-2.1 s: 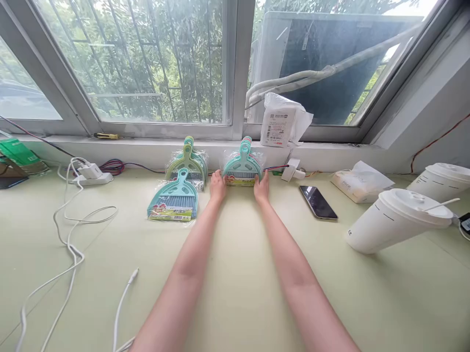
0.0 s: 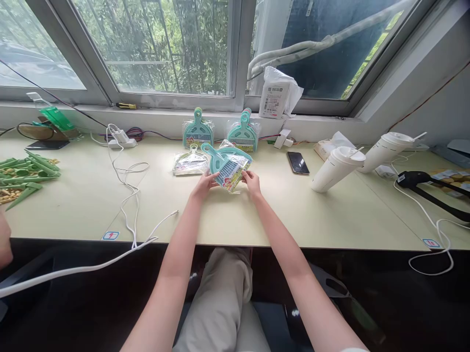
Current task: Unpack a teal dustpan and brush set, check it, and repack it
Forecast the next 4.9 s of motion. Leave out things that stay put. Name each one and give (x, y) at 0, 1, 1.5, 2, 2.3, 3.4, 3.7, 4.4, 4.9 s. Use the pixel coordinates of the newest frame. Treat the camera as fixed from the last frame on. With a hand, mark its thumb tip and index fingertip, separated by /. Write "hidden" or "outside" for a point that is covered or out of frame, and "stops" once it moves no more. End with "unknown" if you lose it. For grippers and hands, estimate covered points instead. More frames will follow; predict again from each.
teal dustpan: (228, 164) (241, 166) (228, 177) (236, 189) (228, 182) (229, 182) (240, 189) (245, 192) (246, 192)
small teal brush: (226, 164) (239, 165) (226, 176) (233, 187) (260, 177) (273, 185) (254, 189) (247, 190) (248, 191)
colorful label card: (234, 177) (245, 174) (278, 175) (297, 175) stops
clear plastic bag: (230, 164) (172, 164) stops
left hand: (219, 173)/(219, 166) (196, 163)/(195, 157) (215, 168)/(219, 170) (228, 172)/(231, 177) (215, 171)/(217, 177) (214, 174)/(213, 178) (230, 181)/(227, 186) (224, 183)/(232, 183) (223, 184)/(231, 184)
right hand: (242, 170)/(242, 174) (250, 169)/(252, 168) (281, 167)/(265, 173) (239, 174)/(237, 178) (269, 168)/(264, 170) (268, 181)/(266, 176) (252, 179)/(252, 174) (239, 184)/(239, 182) (238, 185)/(239, 183)

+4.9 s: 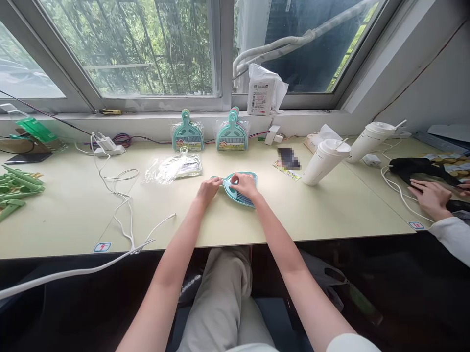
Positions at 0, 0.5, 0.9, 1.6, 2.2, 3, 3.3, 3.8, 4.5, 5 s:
teal dustpan: (239, 192) (235, 182) (217, 173) (215, 172) (220, 172) (225, 173) (222, 172) (225, 175) (221, 176) (221, 177)
small teal brush: (241, 191) (232, 183) (217, 173) (215, 172) (217, 170) (223, 172) (221, 171) (222, 173) (219, 174) (218, 175)
colorful label card: (287, 171) (287, 171) (287, 171) (250, 173) (228, 170) (229, 178) (226, 177) (227, 179) (226, 181) (223, 182)
clear plastic bag: (164, 170) (164, 170) (164, 170) (164, 170) (164, 170) (164, 170) (164, 170) (162, 172) (175, 171) (176, 171)
left hand: (216, 186)/(224, 184) (231, 182)/(230, 172) (212, 173)/(208, 168) (210, 173)/(206, 168) (217, 173)/(214, 168) (221, 180)/(218, 168) (217, 178)/(216, 166) (181, 176)/(180, 164) (176, 185)/(180, 182) (188, 181)/(180, 175)
right hand: (231, 185)/(232, 183) (242, 168)/(240, 166) (259, 171)/(264, 167) (241, 176)/(242, 171) (220, 178)/(221, 168) (235, 174)/(243, 165) (230, 175)/(231, 172) (230, 177)/(232, 175) (227, 181)/(230, 180) (226, 180)/(228, 179)

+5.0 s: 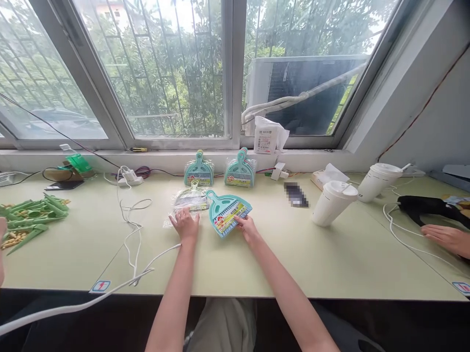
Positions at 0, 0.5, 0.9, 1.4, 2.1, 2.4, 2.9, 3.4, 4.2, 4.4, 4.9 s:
teal dustpan: (228, 212) (228, 213) (227, 215) (227, 219) (234, 208) (227, 212) (233, 205) (233, 202) (235, 199) stops
small teal brush: (226, 210) (226, 212) (225, 213) (224, 217) (232, 206) (225, 210) (232, 202) (231, 199) (233, 197) stops
colorful label card: (231, 219) (232, 219) (231, 221) (231, 222) (238, 213) (231, 216) (235, 212) (235, 210) (238, 207) stops
clear plastic bag: (187, 204) (184, 207) (184, 206) (184, 204) (203, 195) (212, 197) (227, 193) (228, 190) (233, 195) (234, 198) (234, 201)
left hand: (197, 214)/(190, 207) (205, 218)/(202, 208) (200, 219)/(204, 211) (195, 211)/(198, 205) (205, 205)/(208, 202) (209, 203)/(202, 193) (221, 209)/(223, 203) (214, 203)/(227, 204) (232, 219)/(236, 210) (232, 218)/(238, 210) (227, 211)/(226, 201)
right hand: (233, 215)/(236, 214) (235, 217)/(237, 214) (234, 218)/(235, 215) (233, 219)/(233, 215) (240, 212)/(242, 209) (234, 215)/(235, 212) (238, 210)/(240, 208) (238, 209)/(240, 206) (241, 207)/(244, 203) stops

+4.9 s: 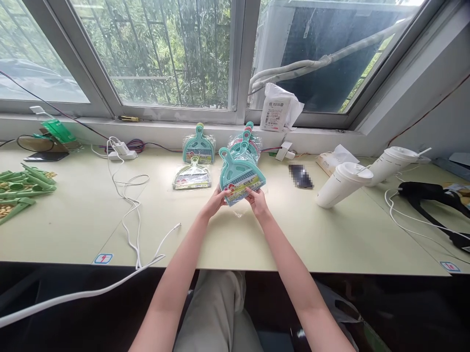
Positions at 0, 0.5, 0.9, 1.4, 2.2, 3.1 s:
teal dustpan: (241, 177) (232, 178) (229, 182) (232, 182) (237, 185) (267, 169)
small teal brush: (239, 174) (230, 175) (228, 179) (230, 179) (237, 182) (268, 166)
colorful label card: (243, 187) (234, 187) (231, 191) (234, 193) (236, 195) (262, 176)
clear plastic bag: (241, 180) (232, 182) (230, 184) (233, 185) (236, 187) (266, 170)
left hand: (231, 191)/(230, 181) (222, 189)/(224, 182) (218, 191)/(222, 189) (223, 196)/(225, 194) (225, 193)/(225, 185) (224, 186)/(228, 181)
right hand: (246, 187)/(248, 184) (248, 188)/(248, 187) (247, 188)/(245, 188) (251, 186)/(247, 183) (251, 190)/(252, 183) (272, 182)/(275, 182)

